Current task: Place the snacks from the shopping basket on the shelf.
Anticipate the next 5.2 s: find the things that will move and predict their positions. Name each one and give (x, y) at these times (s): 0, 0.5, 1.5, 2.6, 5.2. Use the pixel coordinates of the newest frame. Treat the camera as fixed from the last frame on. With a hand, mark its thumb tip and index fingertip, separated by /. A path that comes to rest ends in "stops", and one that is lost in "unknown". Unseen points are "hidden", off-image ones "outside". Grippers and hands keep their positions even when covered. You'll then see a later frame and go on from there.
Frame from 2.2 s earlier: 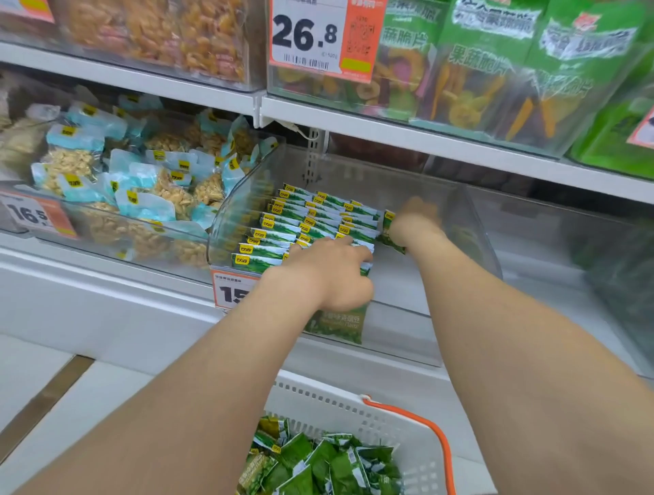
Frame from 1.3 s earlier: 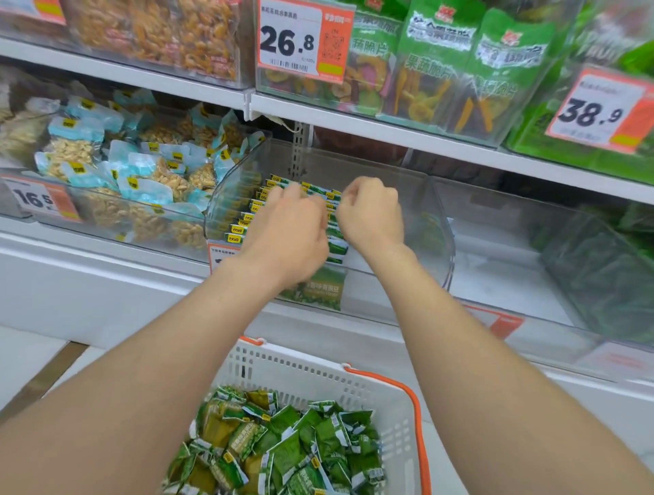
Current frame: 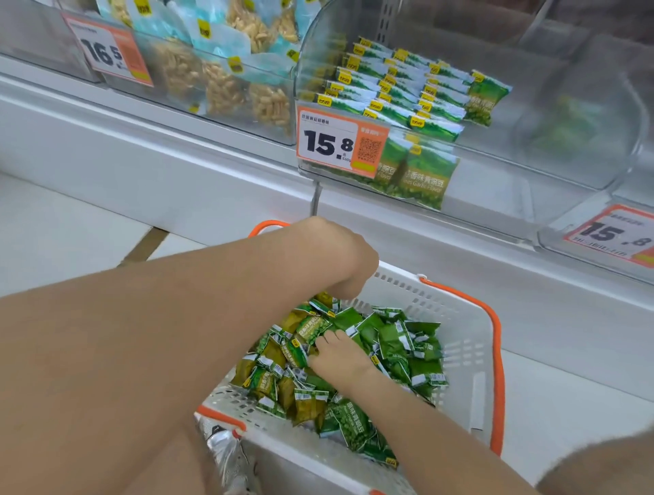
green garlic pea snack packet: hidden (343, 290) (514, 77) (503, 95) (487, 101)
right hand: (343, 369)/(326, 359) (349, 275)/(332, 274) (471, 105)/(475, 111) (522, 87)/(539, 71) (341, 322)/(328, 323)

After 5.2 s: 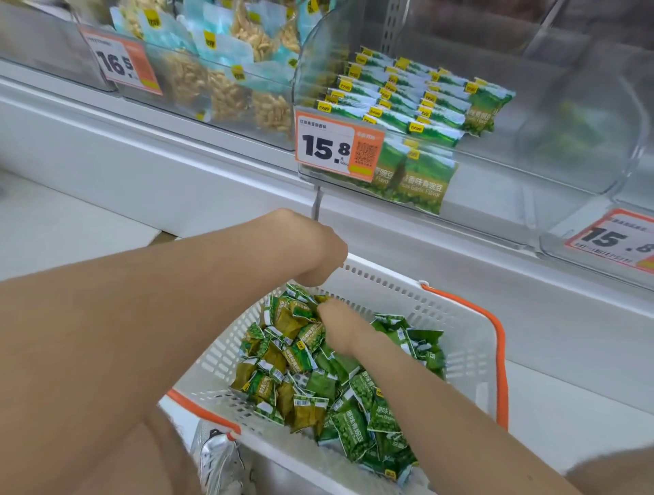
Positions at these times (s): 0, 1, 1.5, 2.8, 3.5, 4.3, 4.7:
green garlic pea snack packet: hidden (428, 175) (486, 105) (472, 92) (479, 116) stops
bright green pea snack packet: hidden hidden hidden hidden hidden (375, 379) (403, 300)
left hand: (304, 260)/(313, 266) (432, 193)/(411, 188) (453, 110)/(427, 116) (456, 111)/(437, 106) (410, 355)/(392, 363) unknown
right hand: (342, 328)/(328, 328) (472, 181)/(483, 145) (510, 101)/(552, 70) (503, 96)/(484, 90) (415, 379)/(399, 378) (387, 392)/(378, 369) (393, 316)/(392, 288)

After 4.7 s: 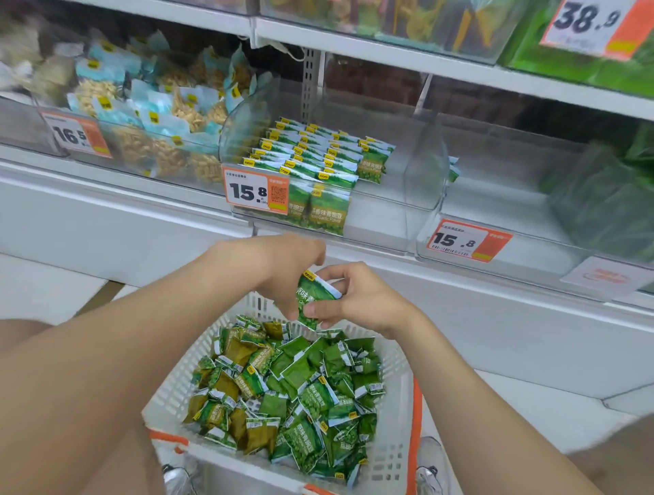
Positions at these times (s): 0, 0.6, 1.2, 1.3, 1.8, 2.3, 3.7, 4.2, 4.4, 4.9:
bright green pea snack packet: (316, 300) (439, 144) (455, 172) (450, 176) (442, 182) (444, 182) hidden hidden (447, 190) (447, 190)
green garlic pea snack packet: hidden hidden hidden hidden hidden hidden hidden (283, 407) (312, 340) (337, 252)
left hand: (291, 321)/(314, 266) (391, 211)/(387, 172) (468, 188)/(430, 183) (467, 189)/(428, 181) (454, 195)/(429, 180) (461, 199)/(432, 182) (249, 429)/(272, 416) (275, 422)/(286, 403) (319, 355)/(310, 332) (333, 275)/(327, 239)
right hand: (307, 312)/(308, 292) (436, 142)/(442, 135) (469, 164)/(474, 168) (462, 170)/(467, 177) (442, 178)/(462, 168) (452, 182)/(458, 177) (292, 353)/(283, 354) (293, 322)/(284, 325) (319, 302)/(301, 297) (348, 247)/(353, 249)

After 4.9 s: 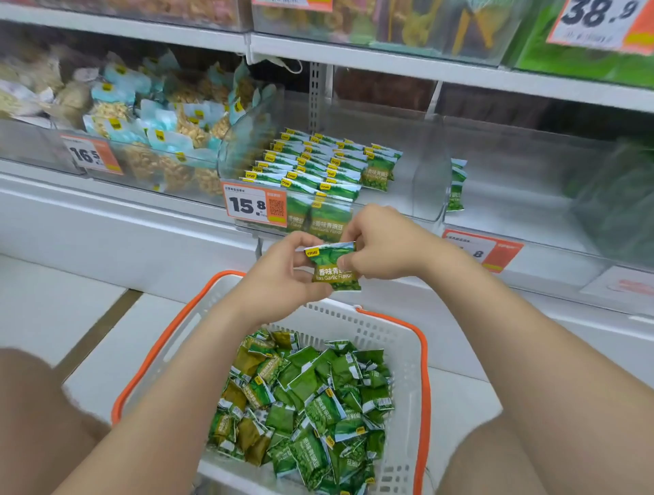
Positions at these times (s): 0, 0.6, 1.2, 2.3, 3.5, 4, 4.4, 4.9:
green garlic pea snack packet: (333, 266) (373, 154) (375, 176) (369, 171) (378, 178) stops
green garlic pea snack packet: hidden hidden hidden hidden hidden (278, 350) (323, 298) (335, 236)
left hand: (331, 290)/(324, 252) (338, 185)/(335, 166) (331, 180)/(320, 195) (334, 183)/(328, 183) (248, 367)/(264, 349) (254, 347)/(261, 352) (304, 283)/(306, 294) (327, 197)/(324, 222)
right hand: (346, 260)/(351, 263) (375, 166)/(387, 145) (384, 177)/(395, 162) (374, 181)/(370, 177) (280, 305)/(277, 307) (297, 292)/(285, 291) (348, 300)/(346, 282) (332, 244)/(340, 244)

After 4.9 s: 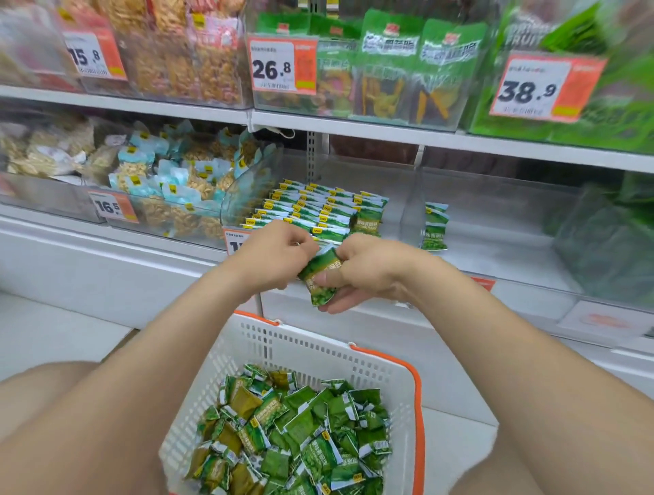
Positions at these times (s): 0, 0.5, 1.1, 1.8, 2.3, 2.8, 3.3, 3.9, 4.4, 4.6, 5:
green garlic pea snack packet: (322, 276) (350, 216) (360, 225) (356, 230) (363, 231) (363, 231) (363, 231) (363, 231) (363, 231) hidden hidden
green garlic pea snack packet: hidden hidden hidden hidden hidden hidden (271, 405) (316, 367) (332, 314) (330, 244) (358, 228)
left hand: (313, 242)/(311, 263) (310, 216)/(324, 214) (325, 227)/(327, 237) (319, 222)/(309, 241) (302, 243)/(302, 238) (258, 382)/(264, 381) (241, 431)/(257, 421) (305, 348)/(302, 357) (318, 292)/(318, 297) (291, 241)/(305, 235) (315, 265)/(326, 247)
right hand: (318, 283)/(326, 283) (351, 205)/(359, 219) (377, 218)/(382, 206) (373, 229)/(370, 229) (323, 264)/(331, 265) (292, 366)/(289, 366) (277, 358)/(276, 361) (329, 310)/(319, 309) (329, 316)/(339, 296) (325, 246)/(328, 238) (378, 223)/(378, 213)

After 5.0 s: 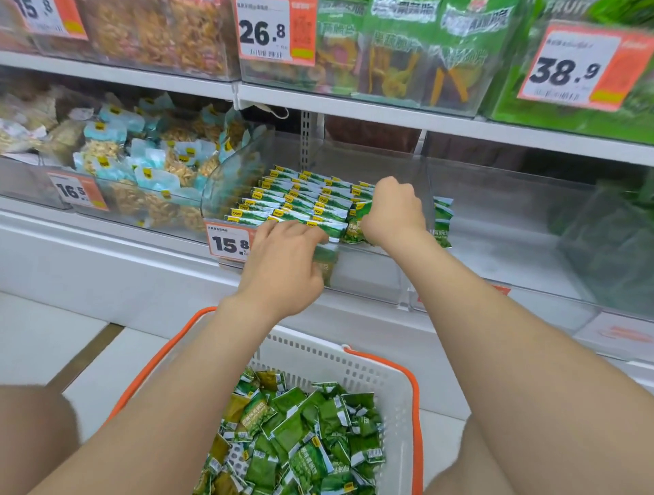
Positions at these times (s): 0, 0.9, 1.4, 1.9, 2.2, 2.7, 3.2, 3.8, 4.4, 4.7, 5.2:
green garlic pea snack packet: hidden hidden hidden hidden hidden hidden hidden (246, 439) (312, 305) (291, 293) (309, 268)
left hand: (309, 266)/(322, 244) (308, 267)/(318, 253) (310, 265)/(319, 254) (310, 269)/(320, 255) (311, 266)/(324, 242) (236, 372)/(248, 373) outside/(220, 481) (248, 429)/(241, 434) (309, 313)/(305, 297) (286, 288)/(287, 261) (295, 268)/(296, 246)
right hand: (380, 220)/(381, 208) (361, 225)/(377, 226) (353, 236)/(375, 223) (346, 231)/(376, 223) (359, 207)/(369, 197) (271, 388)/(271, 388) (242, 390)/(242, 397) (263, 364)/(261, 371) (324, 321)/(340, 316) (333, 298)/(312, 293) (305, 274)/(320, 262)

